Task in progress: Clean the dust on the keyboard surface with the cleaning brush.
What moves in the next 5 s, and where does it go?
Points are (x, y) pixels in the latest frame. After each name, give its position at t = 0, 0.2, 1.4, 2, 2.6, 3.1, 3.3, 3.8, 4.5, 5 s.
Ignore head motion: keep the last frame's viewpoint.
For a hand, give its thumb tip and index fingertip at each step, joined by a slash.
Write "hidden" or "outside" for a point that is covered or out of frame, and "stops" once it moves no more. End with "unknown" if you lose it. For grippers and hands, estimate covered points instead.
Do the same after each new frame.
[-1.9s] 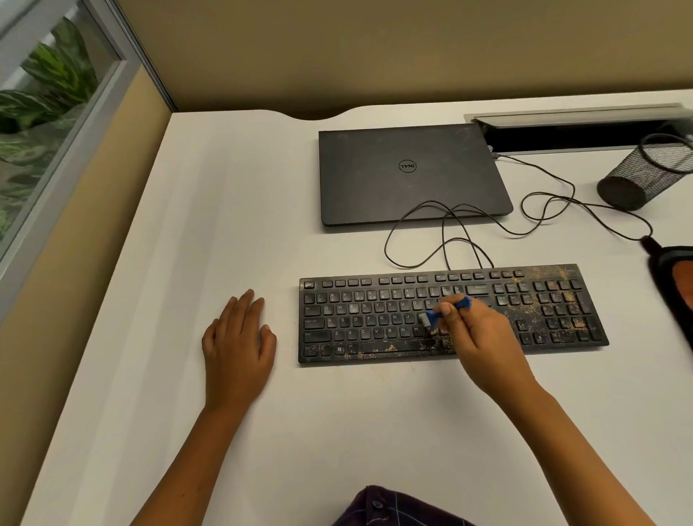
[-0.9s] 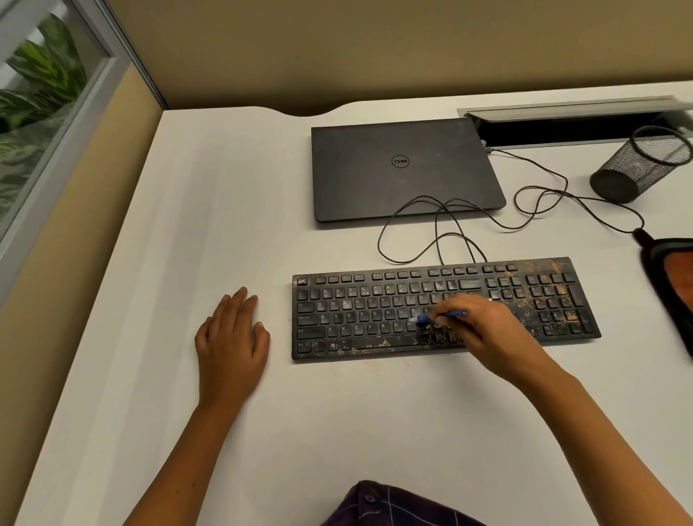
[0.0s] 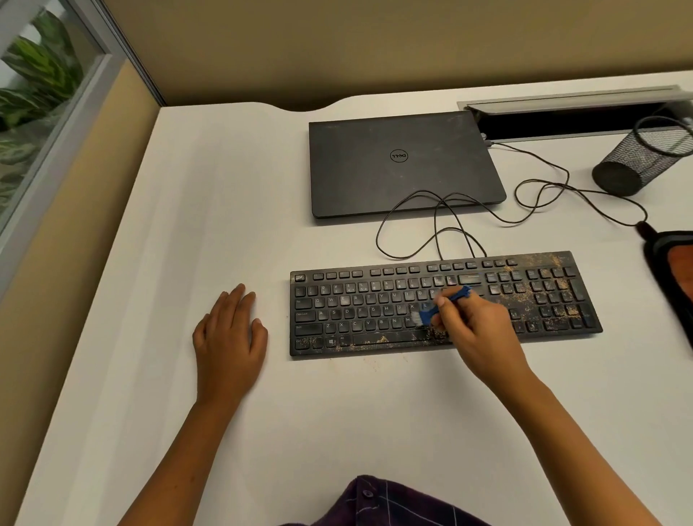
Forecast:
small blue cleaning brush: (442, 306) (454, 305) (444, 309) (456, 311) (453, 313) (455, 316) (476, 303) (464, 313) (464, 312) (487, 308)
right hand: (443, 298)/(436, 311) (454, 299)/(448, 315) (443, 302)/(444, 325) (456, 305)/(449, 321) (454, 306)/(445, 318) (458, 310)/(448, 319) (472, 297)/(463, 310) (462, 307)/(455, 324) (464, 306)/(459, 326) (490, 300)/(476, 318)

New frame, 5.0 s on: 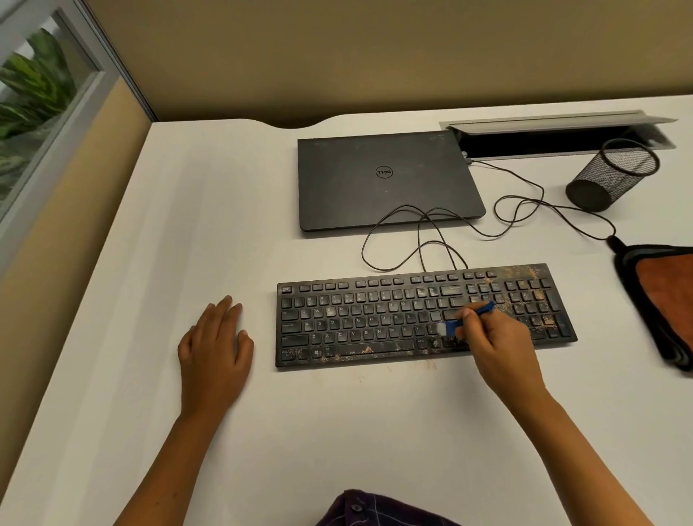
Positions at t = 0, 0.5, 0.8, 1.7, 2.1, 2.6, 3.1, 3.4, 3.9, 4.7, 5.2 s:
small blue cleaning brush: (467, 318) (470, 314) (459, 328) (457, 316) (458, 327) (466, 316) (487, 321) (508, 316) (500, 316) (500, 318) (493, 327)
left hand: (241, 335)/(237, 312) (240, 334)/(237, 312) (240, 334)/(238, 312) (242, 333)/(237, 313) (248, 323)/(242, 302) stops
right hand: (469, 310)/(457, 328) (467, 308)/(455, 317) (459, 322)/(451, 330) (456, 311)/(454, 332) (458, 316)/(454, 335) (468, 309)/(455, 317) (488, 317)/(477, 324) (513, 308)/(498, 318) (497, 309)/(487, 319) (501, 312)/(488, 314) (491, 320)/(485, 338)

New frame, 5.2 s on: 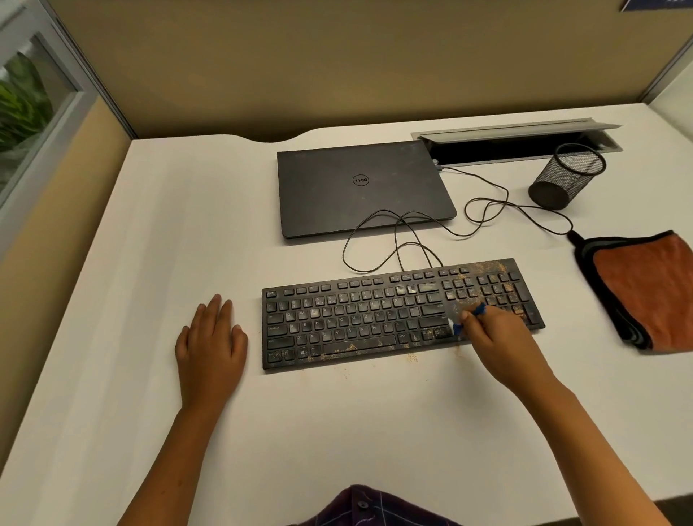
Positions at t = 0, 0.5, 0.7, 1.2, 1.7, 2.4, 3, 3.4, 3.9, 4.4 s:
small blue cleaning brush: (467, 318) (410, 302) (316, 320) (296, 339) (381, 329) (472, 320) (476, 334) (482, 340) (394, 334) (278, 342)
right hand: (465, 311)/(460, 328) (399, 299)/(390, 300) (313, 325)/(304, 319) (296, 335)/(290, 332) (384, 327)/(376, 323) (477, 315)/(467, 313) (477, 323)/(470, 330) (481, 329)/(474, 339) (389, 333)/(386, 332) (286, 334)/(276, 338)

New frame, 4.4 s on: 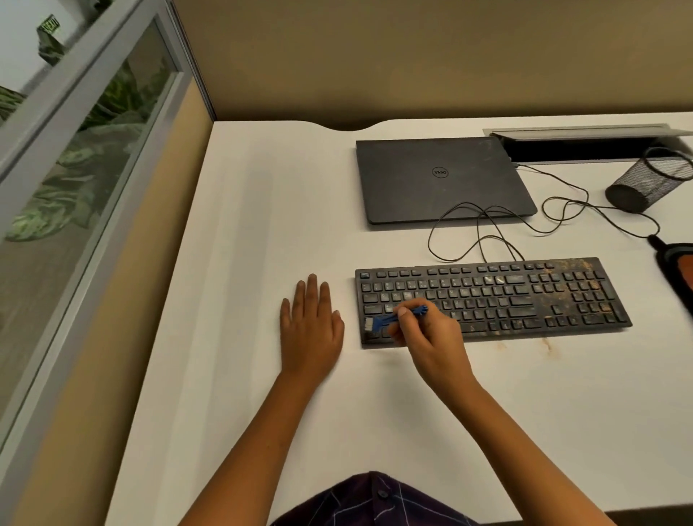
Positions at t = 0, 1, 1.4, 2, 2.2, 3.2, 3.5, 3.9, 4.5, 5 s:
small blue cleaning brush: (395, 318) (389, 318) (394, 322) (397, 321) (402, 320) (416, 319) (414, 322) (399, 348) (432, 320) (424, 328)
right hand: (402, 311)/(393, 314) (396, 309)/(387, 318) (397, 313)/(392, 325) (400, 313)/(396, 328) (406, 311)/(399, 324) (419, 312)/(410, 324) (417, 313)/(409, 325) (402, 334)/(395, 349) (430, 311)/(426, 322) (429, 319)/(418, 328)

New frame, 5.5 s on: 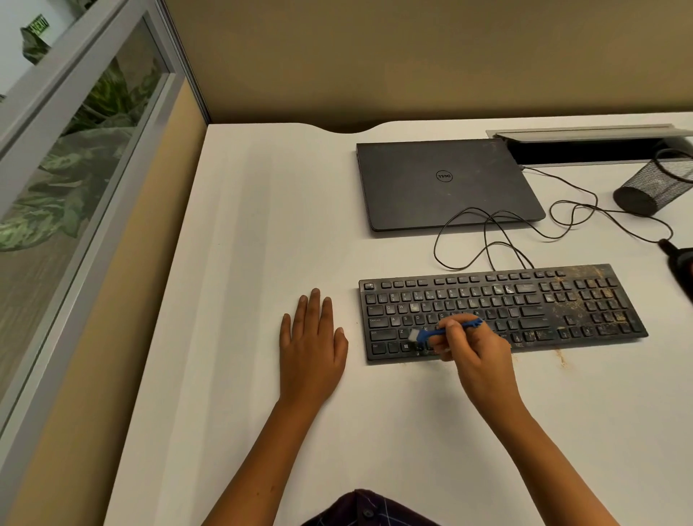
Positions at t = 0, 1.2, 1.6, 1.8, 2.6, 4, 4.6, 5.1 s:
small blue cleaning brush: (445, 331) (449, 350) (456, 342) (452, 337) (444, 353) (418, 355) (407, 356) (448, 340)
right hand: (448, 325)/(437, 333) (454, 339)/(439, 349) (463, 331)/(447, 341) (456, 335)/(441, 344) (442, 351)/(433, 357) (416, 353)/(407, 357) (404, 357)/(393, 351) (451, 338)/(439, 334)

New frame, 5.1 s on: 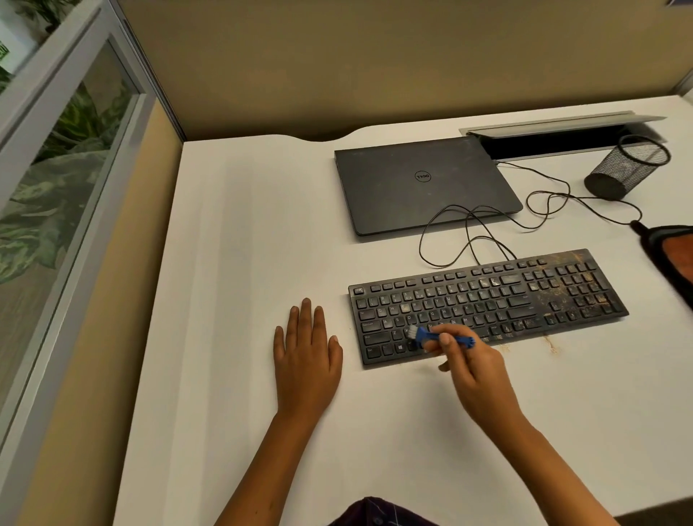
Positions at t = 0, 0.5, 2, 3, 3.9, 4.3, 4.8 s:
small blue cleaning brush: (441, 337) (454, 335) (538, 326) (498, 339) (450, 374) (451, 376) (464, 374)
right hand: (443, 335)/(431, 333) (455, 333)/(444, 332) (543, 324)/(533, 323) (497, 336)/(487, 335) (462, 398)/(447, 371) (460, 399)/(448, 371) (473, 402)/(462, 375)

